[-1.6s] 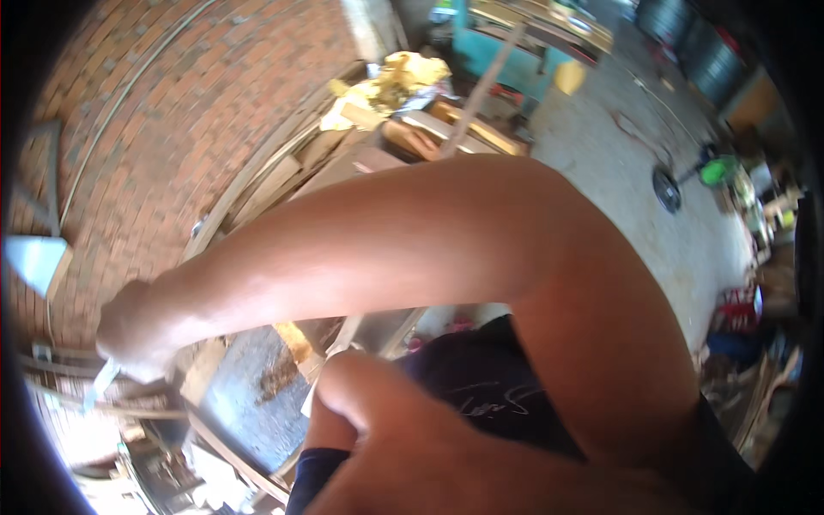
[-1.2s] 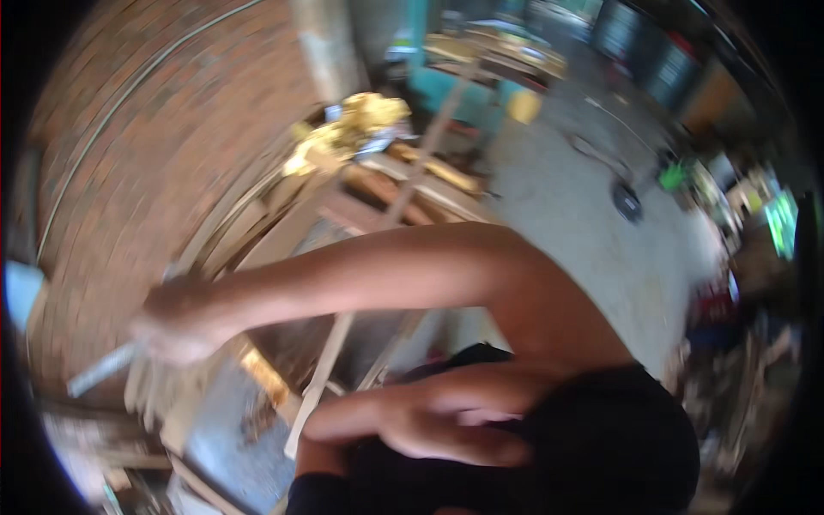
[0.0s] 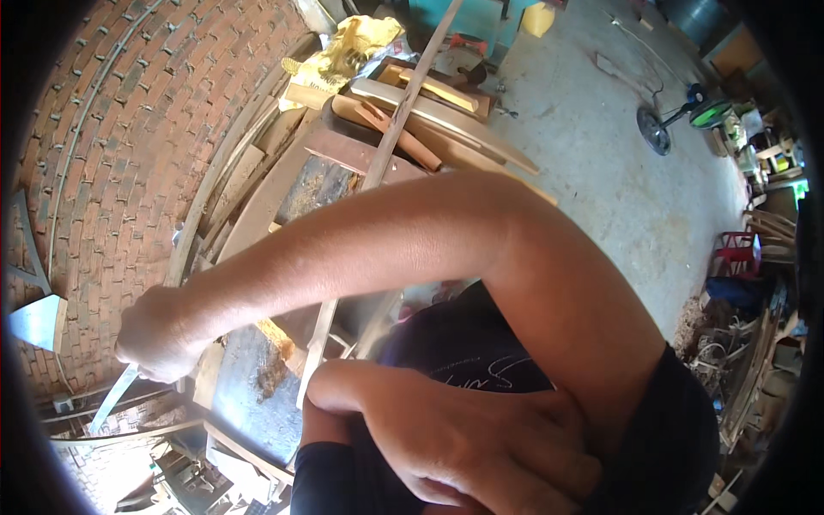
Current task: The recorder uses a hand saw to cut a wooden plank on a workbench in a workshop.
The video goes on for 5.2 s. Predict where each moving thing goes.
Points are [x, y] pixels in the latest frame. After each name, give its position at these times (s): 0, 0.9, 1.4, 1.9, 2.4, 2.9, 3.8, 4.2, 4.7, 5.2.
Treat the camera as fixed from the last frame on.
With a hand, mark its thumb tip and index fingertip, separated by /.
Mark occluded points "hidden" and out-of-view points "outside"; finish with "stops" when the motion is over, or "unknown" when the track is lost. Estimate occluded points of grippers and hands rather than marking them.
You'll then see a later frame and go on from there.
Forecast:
thin metal hand saw blade: [116, 394] [288, 191] [295, 206] [303, 254] [334, 296] [334, 304] [330, 303] [328, 300] [345, 309] [348, 311]
left hand: outside/[489, 510] [576, 290]/[589, 249] [652, 438]/[649, 430] [537, 475]/[588, 441] [338, 340]/[337, 337] [331, 311]/[332, 315] stops
right hand: [149, 376]/[155, 364] [334, 199]/[341, 196] [344, 215]/[347, 215] [339, 274]/[349, 280] [374, 324]/[382, 324] [375, 328]/[382, 327] [371, 325]/[375, 324] [371, 324]/[375, 320] [389, 334]/[394, 332] [388, 333]/[389, 329]

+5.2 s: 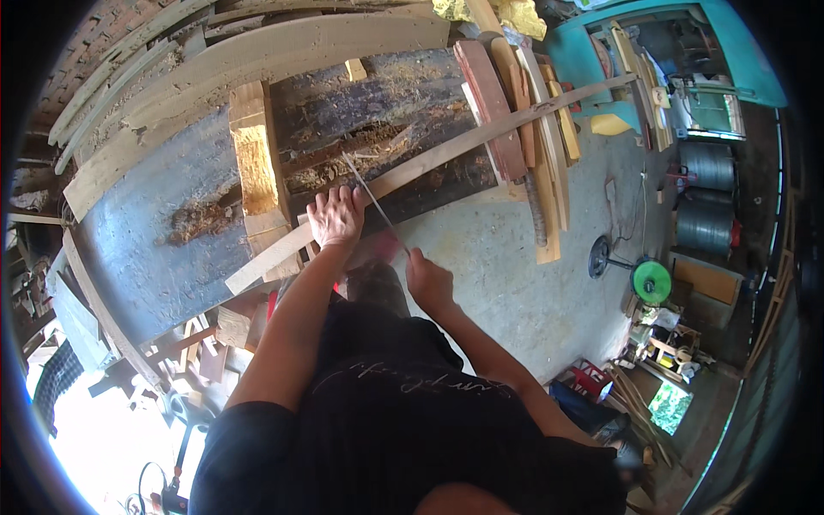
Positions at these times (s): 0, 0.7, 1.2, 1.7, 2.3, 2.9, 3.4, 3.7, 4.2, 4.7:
thin metal hand saw blade: [376, 203] [356, 170] [366, 189] [371, 199] [354, 161] [358, 173] [369, 192] [357, 157] [359, 161] [363, 174]
right hand: [405, 254]/[408, 251] [385, 222]/[390, 222] [397, 246]/[403, 243] [403, 254]/[405, 253] [386, 220]/[390, 217] [387, 227]/[394, 227] [398, 247]/[403, 244] [383, 210]/[388, 208] [387, 216]/[390, 210] [393, 231]/[397, 228]

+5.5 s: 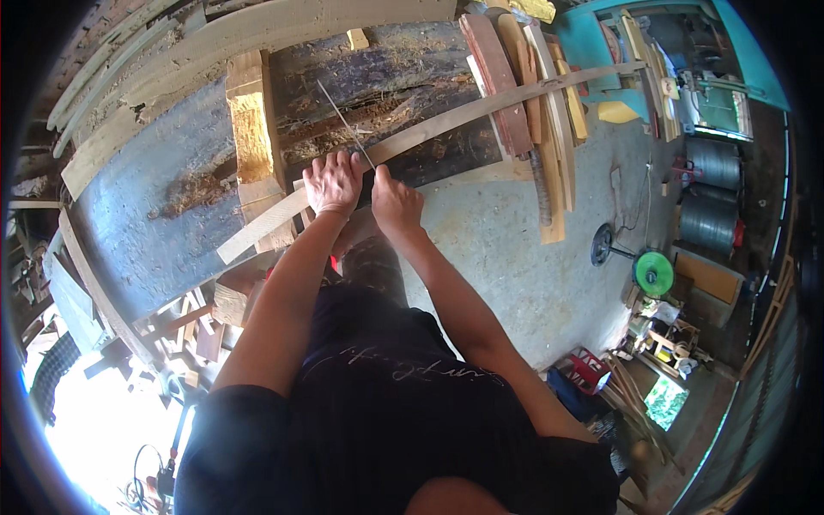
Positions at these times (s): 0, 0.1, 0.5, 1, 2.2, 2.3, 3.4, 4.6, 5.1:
thin metal hand saw blade: [349, 127] [346, 128] [358, 146] [364, 162] [354, 132] [360, 152] [351, 122] [363, 154] [356, 136]
right hand: [380, 184]/[385, 182] [377, 179]/[382, 178] [386, 205]/[392, 206] [397, 221]/[400, 219] [386, 189]/[390, 190] [392, 211]/[396, 211] [382, 177]/[387, 177] [397, 217]/[402, 218] [390, 194]/[392, 192]

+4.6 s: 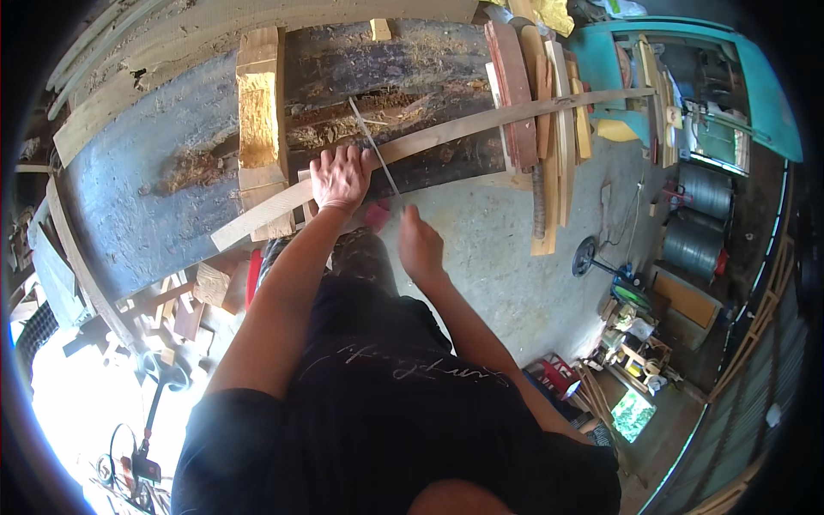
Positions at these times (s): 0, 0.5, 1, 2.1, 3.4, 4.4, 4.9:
thin metal hand saw blade: [377, 152] [374, 132] [368, 114] [380, 161] [364, 123] [367, 135] [367, 146]
right hand: [404, 220]/[408, 221] [399, 196]/[401, 194] [391, 174]/[398, 175] [403, 217]/[408, 215] [387, 183]/[391, 180] [392, 201]/[397, 199] [396, 212]/[401, 210]

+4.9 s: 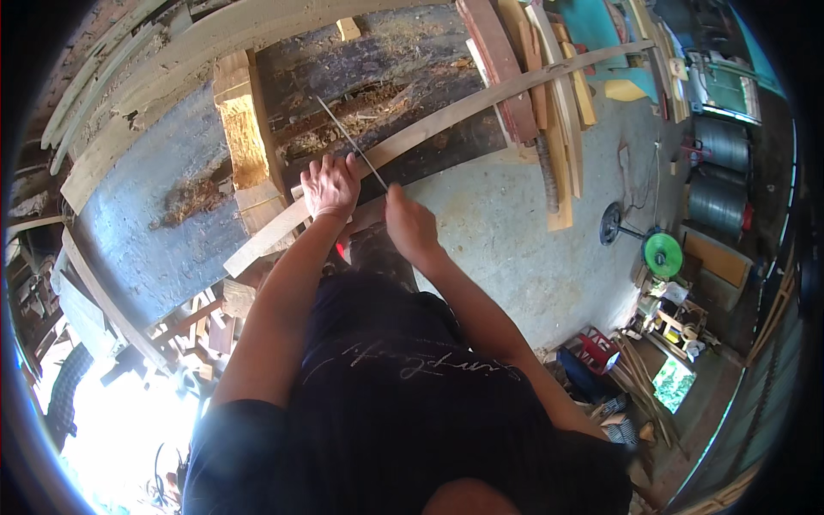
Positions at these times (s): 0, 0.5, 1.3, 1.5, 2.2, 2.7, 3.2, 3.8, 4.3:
thin metal hand saw blade: [354, 144] [366, 160] [358, 146] [354, 123] [366, 152] [359, 133] [350, 115] [364, 154] [366, 151]
right hand: [394, 206]/[399, 203] [401, 216]/[407, 215] [395, 200]/[398, 199] [389, 185]/[395, 185] [398, 209]/[402, 207] [394, 195]/[400, 194] [384, 169]/[388, 168] [403, 212]/[408, 211] [396, 202]/[400, 200]

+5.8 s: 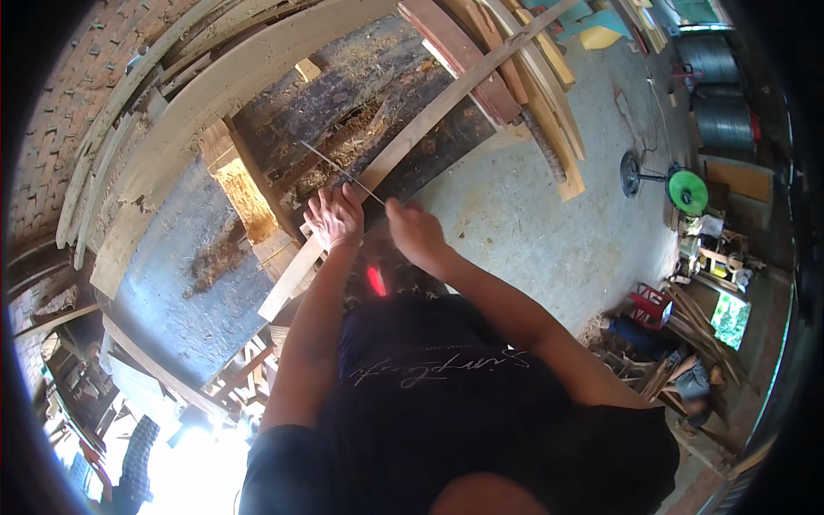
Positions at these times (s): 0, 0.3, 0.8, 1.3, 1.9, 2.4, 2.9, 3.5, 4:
thin metal hand saw blade: [346, 175] [335, 159] [345, 174] [361, 183] [333, 158] [352, 177] [363, 181] [341, 158] [358, 177]
right hand: [393, 215]/[394, 210] [384, 203]/[385, 200] [394, 217]/[397, 212] [405, 227]/[408, 224] [380, 206]/[386, 203] [399, 219]/[402, 216] [409, 225]/[409, 223] [390, 202]/[390, 198] [402, 217]/[406, 215]

